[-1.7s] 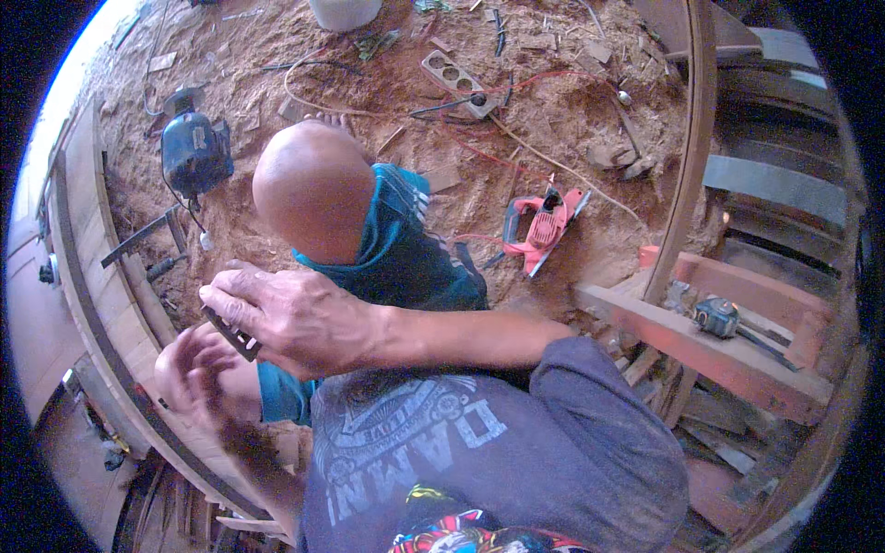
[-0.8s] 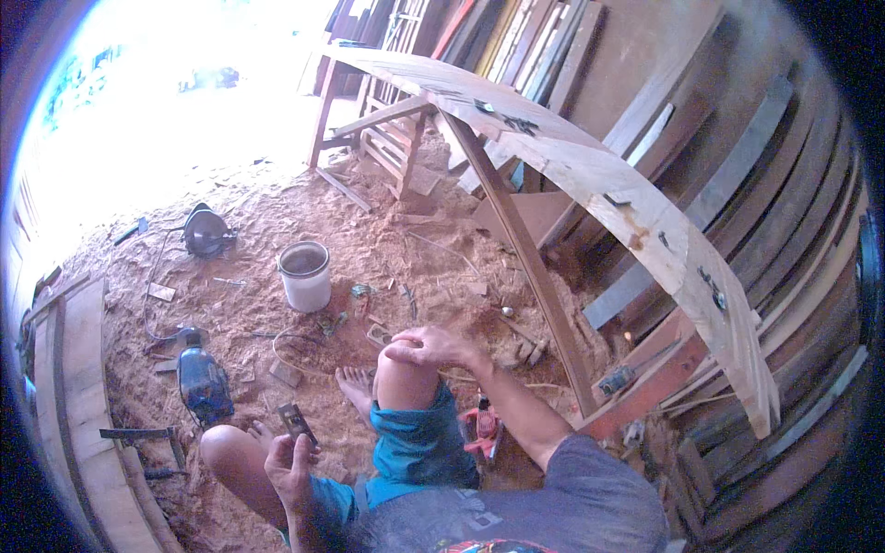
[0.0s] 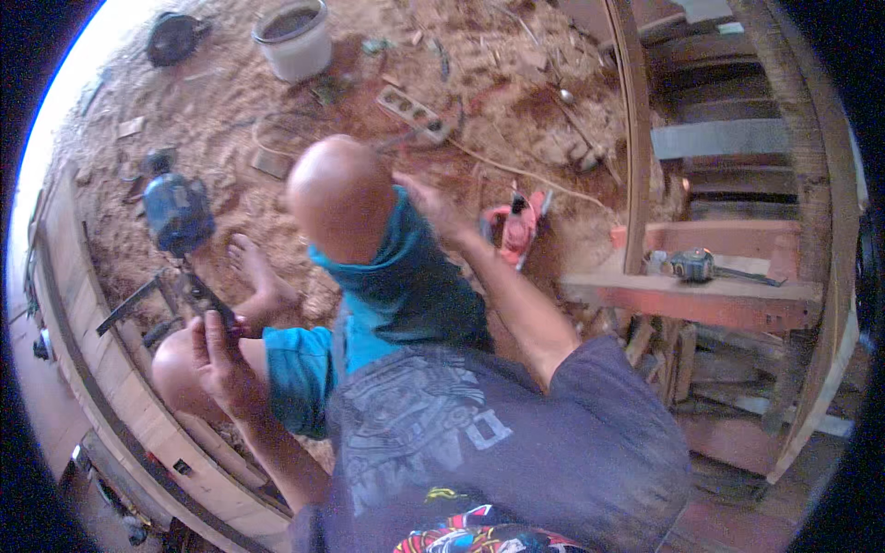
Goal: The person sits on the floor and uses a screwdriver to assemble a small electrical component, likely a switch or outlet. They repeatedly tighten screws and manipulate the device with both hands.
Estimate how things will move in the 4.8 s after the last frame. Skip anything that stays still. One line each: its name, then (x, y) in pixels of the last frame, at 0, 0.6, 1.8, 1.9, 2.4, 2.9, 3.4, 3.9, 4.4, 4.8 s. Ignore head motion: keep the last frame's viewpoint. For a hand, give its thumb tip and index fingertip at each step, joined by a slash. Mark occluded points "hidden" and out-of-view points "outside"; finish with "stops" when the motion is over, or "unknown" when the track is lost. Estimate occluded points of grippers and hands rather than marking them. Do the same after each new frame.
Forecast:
metal planer blade with holder: (203, 299) (238, 271) (220, 291) (207, 299) (181, 309) (185, 308) (177, 321) (179, 322) (209, 304) (245, 263)
red electric planer with silver sole: (516, 229) (515, 234) (523, 235) (531, 245) (542, 224) (417, 95) (300, 152) (316, 219) stops
left hand: (212, 317)/(217, 313) (243, 292)/(243, 283) (223, 308)/(227, 302) (213, 315)/(216, 309) (189, 332)/(187, 324) (197, 325)/(196, 319) (192, 334)/(193, 327) (189, 333)/(193, 326) (217, 316)/(223, 313) (250, 270)/(257, 272)
right hand: (398, 188)/(389, 181) (516, 241)/(526, 240) (538, 238)/(524, 248) (548, 245)/(533, 249) (556, 245)/(572, 246) (464, 104)/(466, 75) (315, 148)/(327, 112) (336, 253)/(342, 211) (328, 239)/(331, 197) (326, 229)/(331, 189)

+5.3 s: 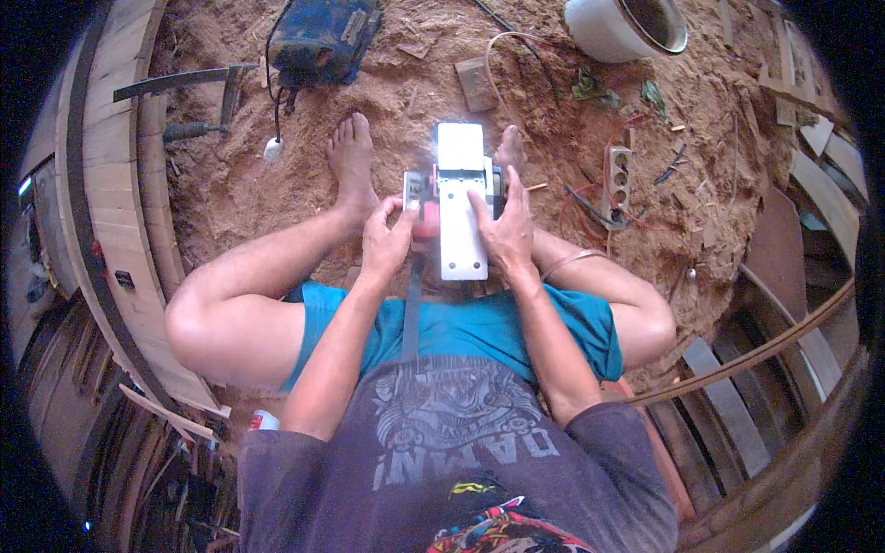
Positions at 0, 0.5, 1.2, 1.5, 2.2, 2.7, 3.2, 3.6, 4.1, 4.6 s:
metal planer blade with holder: (413, 195) (417, 186) (434, 188) (438, 188) (428, 179) (438, 166) (464, 235) (531, 206) (533, 197) (466, 186)
red electric planer with silver sole: (460, 200) (466, 207) (477, 212) (479, 212) (474, 208) (472, 204) (468, 201) (468, 206) stops
small wooden block: (477, 84) (475, 77) (449, 135) (451, 134) (445, 143) stops
left hand: (412, 207)/(412, 204) (416, 187)/(413, 195) (433, 195)/(430, 196) (435, 197)/(433, 196) (425, 186)/(427, 192) (433, 181)/(429, 185) (459, 239)/(458, 235) (475, 216)/(479, 193) (449, 201)/(449, 187) (447, 190)/(441, 182)
right hand: (475, 195)/(512, 169) (472, 106)/(491, 70) (493, 143)/(478, 125) (493, 143)/(482, 127) (514, 129)/(516, 118) (518, 189)/(519, 175) (483, 249)/(483, 232) (549, 222)/(552, 207) (552, 212)/(554, 198) (483, 191)/(484, 181)

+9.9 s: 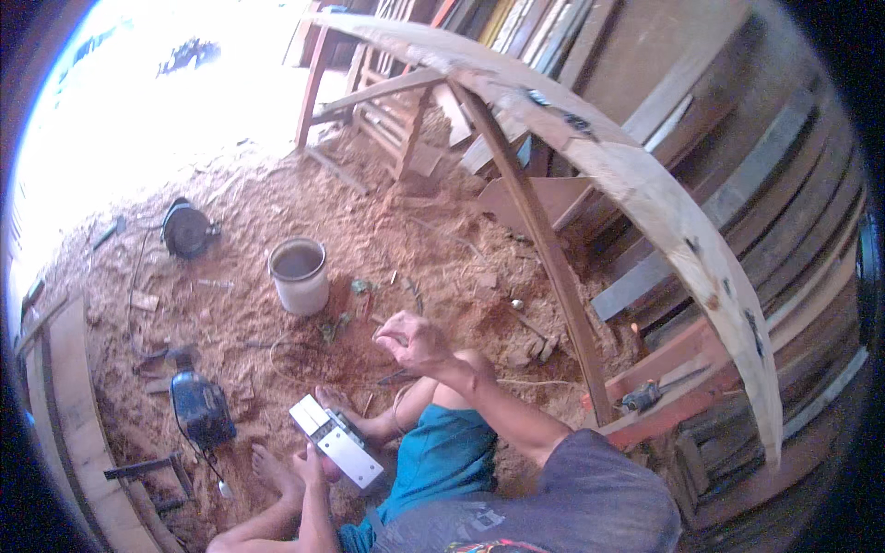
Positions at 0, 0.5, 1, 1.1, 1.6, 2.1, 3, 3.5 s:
red electric planer with silver sole: (336, 442) (329, 439) (319, 430) (327, 435) (316, 429) (333, 441) (339, 447) (339, 447)
black three-hole clamp plate: (752, 333) (752, 333) (752, 333) (752, 333) (766, 354) (411, 400) (326, 435) (329, 434)
left hand: (308, 439)/(306, 447) (313, 440)/(301, 443) (305, 434)/(296, 433) (306, 434)/(297, 433) (297, 432)/(287, 432) (308, 443)/(307, 439) (312, 441)/(308, 441) (319, 442)/(313, 444)
right hand: (376, 336)/(380, 332) (405, 299)/(407, 288) (742, 331)/(776, 303) (738, 344)/(776, 318) (782, 392)/(793, 382) (432, 400)/(429, 394) (330, 424)/(332, 419) (337, 425)/(335, 420)

